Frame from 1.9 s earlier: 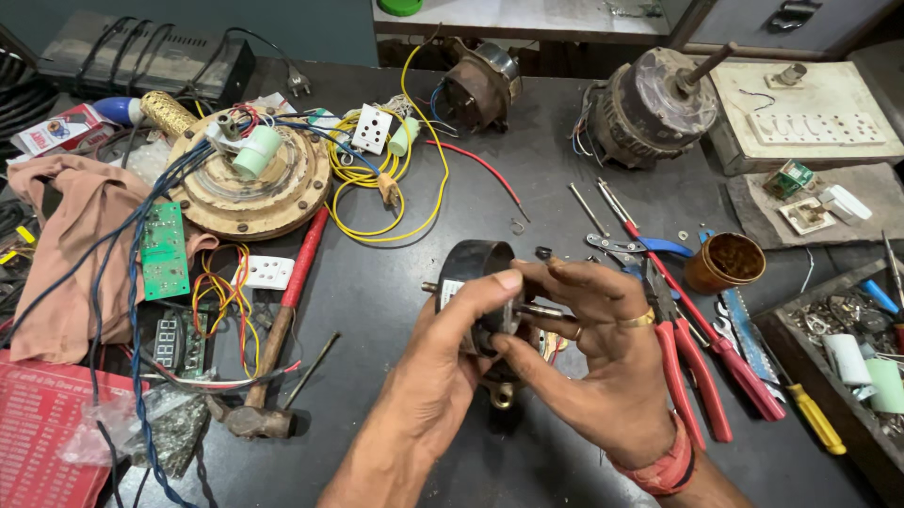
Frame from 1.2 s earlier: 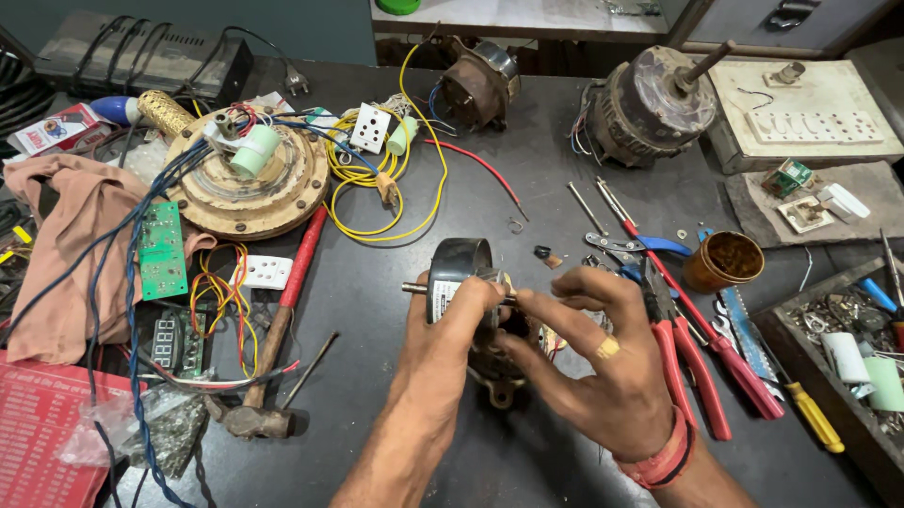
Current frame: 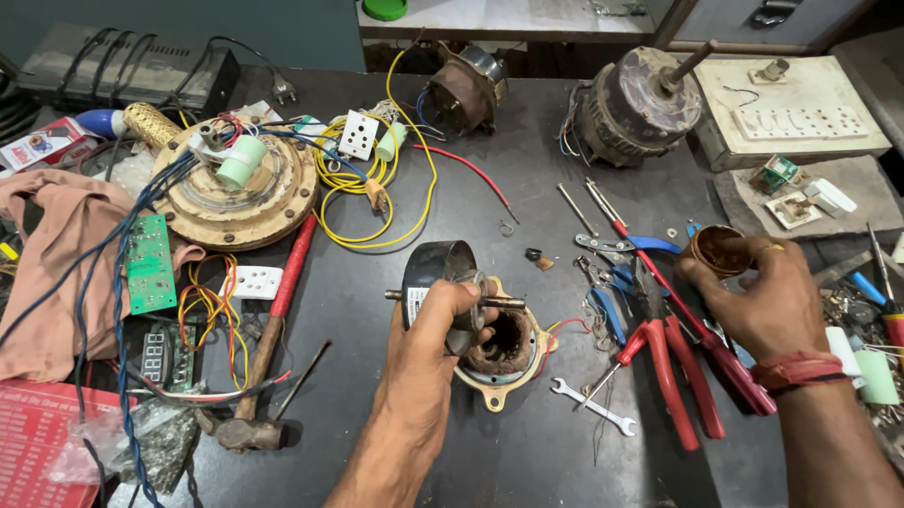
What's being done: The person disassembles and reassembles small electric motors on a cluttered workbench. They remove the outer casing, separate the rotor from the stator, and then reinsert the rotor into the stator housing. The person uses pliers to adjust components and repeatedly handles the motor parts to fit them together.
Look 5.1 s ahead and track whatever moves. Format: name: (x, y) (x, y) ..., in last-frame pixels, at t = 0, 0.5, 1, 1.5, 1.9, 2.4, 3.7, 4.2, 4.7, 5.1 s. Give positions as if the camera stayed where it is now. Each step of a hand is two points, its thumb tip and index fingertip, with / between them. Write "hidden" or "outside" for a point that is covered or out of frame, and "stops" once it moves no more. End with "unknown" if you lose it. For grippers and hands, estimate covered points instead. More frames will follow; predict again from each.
brown grease cup: (718, 254) (710, 261) (697, 269) stops
left hand: (463, 290)/(481, 286) (460, 288)/(481, 284) (463, 289)/(481, 290) (470, 292)/(463, 285) (471, 296)/(461, 284) (481, 300)/(460, 279) (476, 296)/(446, 270) (473, 297)/(446, 269) (475, 294)/(443, 266) (470, 293)/(439, 264)
right hand: (685, 270)/(724, 258) (693, 288)/(704, 271) (676, 273)/(718, 233) (526, 369)/(514, 299) (522, 376)/(510, 311) (528, 367)/(521, 303) (610, 315)/(515, 313) (536, 390)/(533, 302) (632, 297)/(511, 319) (534, 396)/(526, 296)

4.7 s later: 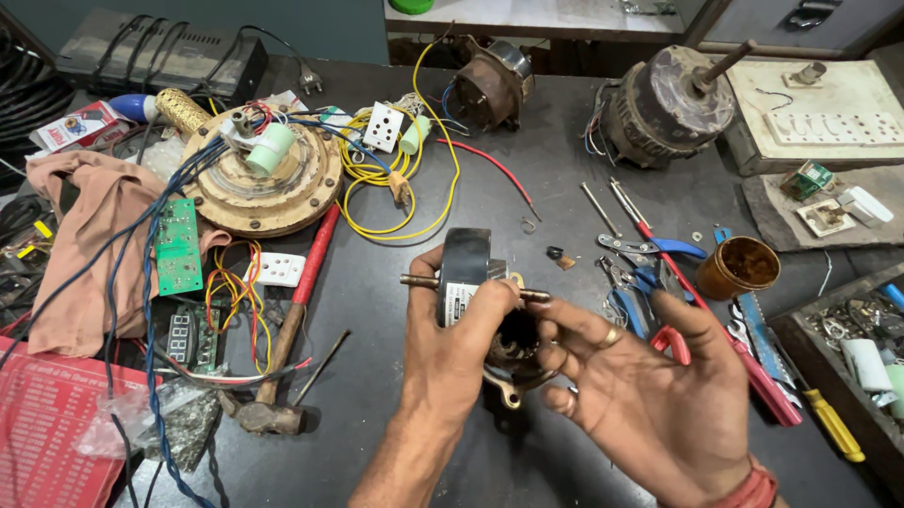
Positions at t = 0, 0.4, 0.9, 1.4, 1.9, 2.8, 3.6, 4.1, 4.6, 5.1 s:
black motor cover with rotor and shaft: (468, 274) (464, 272) (467, 273) (464, 276) (474, 274) (447, 265) (445, 264) (442, 263) (449, 264) (454, 264)
brown grease cup: (737, 268) (737, 268) (737, 268) (737, 268) (737, 268) (749, 256) (741, 243) (746, 236) (738, 239) (736, 236)
left hand: (503, 285)/(469, 256) (499, 284)/(466, 255) (501, 285)/(468, 254) (504, 286)/(466, 254) (510, 288)/(469, 254) (479, 275)/(449, 251) (478, 274)/(451, 252) (477, 273)/(449, 252) (482, 273)/(456, 252) (487, 276)/(460, 255)
right hand: (667, 295)/(541, 312) (561, 390)/(554, 290) (553, 383)/(565, 291) (521, 391)/(535, 308) (637, 314)/(542, 300) (723, 270)/(751, 251) (727, 258)/(767, 246) (731, 260)/(742, 235) (752, 267)/(743, 233) (755, 256)/(753, 236)

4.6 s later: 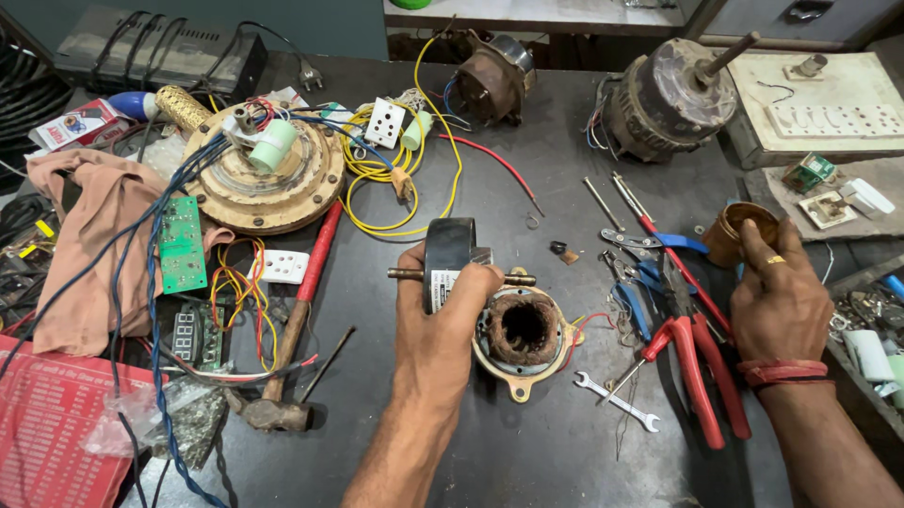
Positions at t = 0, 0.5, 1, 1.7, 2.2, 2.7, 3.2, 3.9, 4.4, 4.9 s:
black motor cover with rotor and shaft: (452, 261) (457, 261) (465, 265) (525, 311) (545, 320) (563, 302) (606, 275) (627, 268) (599, 283) (585, 288)
silver stator housing with copper windings: (521, 333) (521, 333) (521, 333) (521, 333) (521, 333) (521, 333) (518, 329) (539, 311) (523, 291) (514, 289)
left hand: (486, 269)/(459, 249) (490, 272)/(463, 251) (503, 276)/(467, 253) (577, 336)/(510, 286) (535, 283)/(502, 307) (467, 273)/(516, 247) (540, 428)/(466, 267) (549, 342)/(493, 260) (538, 334)/(476, 237) (521, 337)/(480, 228)
right hand: (755, 263)/(746, 229) (758, 251)/(756, 232) (752, 243)/(813, 208) (589, 297)/(550, 269) (602, 299)/(533, 287) (632, 267)/(559, 269) (666, 265)/(622, 230) (671, 282)/(674, 214) (596, 337)/(664, 242) (581, 343)/(645, 250)

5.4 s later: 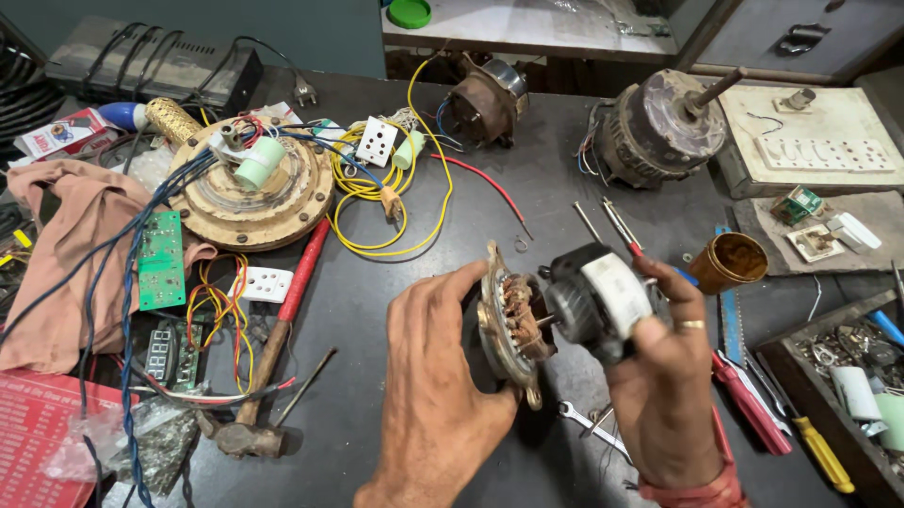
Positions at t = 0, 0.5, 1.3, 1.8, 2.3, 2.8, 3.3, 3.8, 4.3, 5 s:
black motor cover with rotor and shaft: (597, 299) (632, 287) (578, 315) (574, 319) (584, 321) (609, 300) (638, 281) (722, 280) (671, 310) (616, 323)
silver stator housing with copper windings: (508, 327) (487, 350) (466, 308) (466, 308) (466, 308) (466, 308) (484, 327) (523, 338) (522, 341) (512, 340)
left hand: (505, 374)/(474, 262) (494, 397)/(461, 276) (570, 369)/(537, 285) (565, 370)/(543, 299) (570, 375)/(558, 298) (577, 388)/(476, 240) (500, 376)/(439, 284) (567, 382)/(497, 281) (579, 391)/(499, 278) (561, 391)/(493, 274)
right hand: (642, 323)/(644, 259) (705, 279)/(625, 267) (640, 328)/(606, 272) (605, 351)/(597, 261) (615, 331)/(595, 252) (657, 297)/(603, 269) (674, 274)/(635, 258) (750, 307)/(733, 217) (638, 383)/(692, 227) (591, 407)/(622, 255)

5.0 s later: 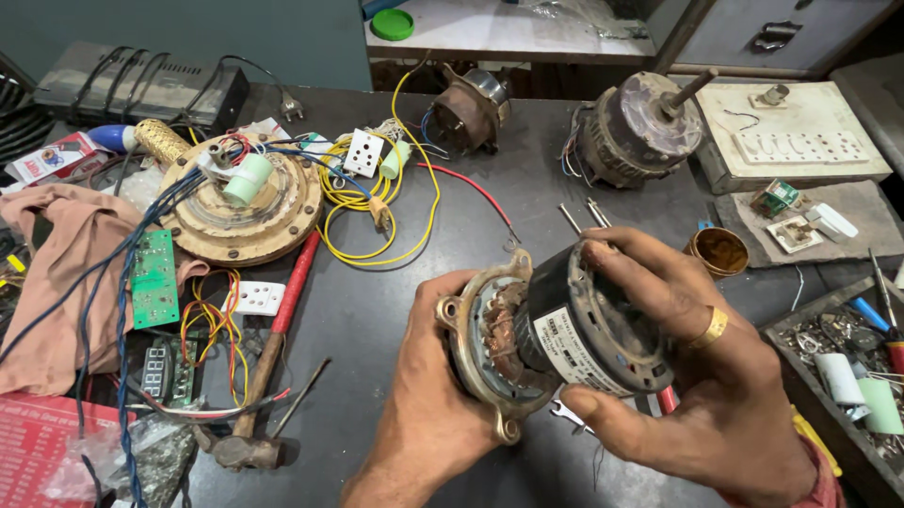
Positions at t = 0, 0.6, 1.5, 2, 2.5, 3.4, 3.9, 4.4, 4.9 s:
black motor cover with rotor and shaft: (593, 322) (586, 310) (576, 314) (587, 344) (579, 347) (585, 354) (618, 329) hidden hidden
silver stator housing with copper windings: (497, 343) (493, 340) (485, 342) (495, 353) (496, 357) (501, 361) (534, 363) (572, 379) (569, 383)
left hand: (547, 392)/(477, 278) (536, 374)/(472, 277) (496, 372)/(459, 281) (471, 391)/(476, 289) (472, 396)/(482, 292) (486, 398)/(483, 294) (542, 435)/(500, 293) (629, 467)/(554, 306) (617, 446)/(540, 305)
right hand: (572, 406)/(596, 255) (565, 384)/(605, 251) (556, 362)/(600, 258) (549, 380)/(568, 280) (550, 382)/(564, 285) (551, 388)/(571, 290) (615, 349)/(588, 310) (611, 350)/(558, 345) (611, 363)/(563, 356)

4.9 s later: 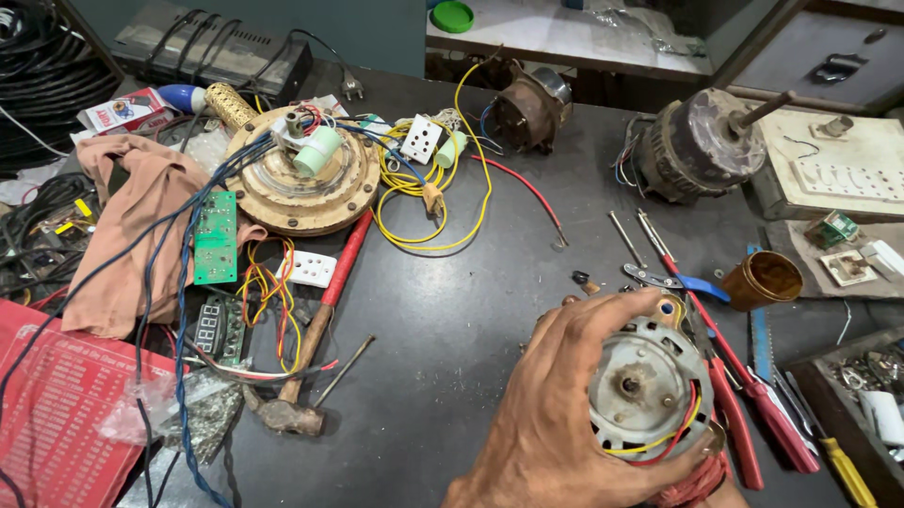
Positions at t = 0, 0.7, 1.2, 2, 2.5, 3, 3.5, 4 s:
silver stator housing with copper windings: (643, 388) (657, 398) (662, 397) (660, 408) (636, 367) (638, 362) (649, 383) (622, 342)
left hand: (700, 457)/(640, 305) (714, 479)/(641, 296) (718, 482)/(630, 290) (721, 491)/(651, 294) (687, 428)/(642, 272) (695, 425)/(638, 290) (682, 448)/(665, 306) (667, 404)/(599, 256)
right hand: (674, 375)/(620, 362) (670, 375)/(622, 360) (660, 373)/(615, 357) (645, 376)/(604, 359) (609, 325)/(577, 311) (610, 323)/(578, 306) (612, 336)/(575, 325) (684, 298)/(622, 288)

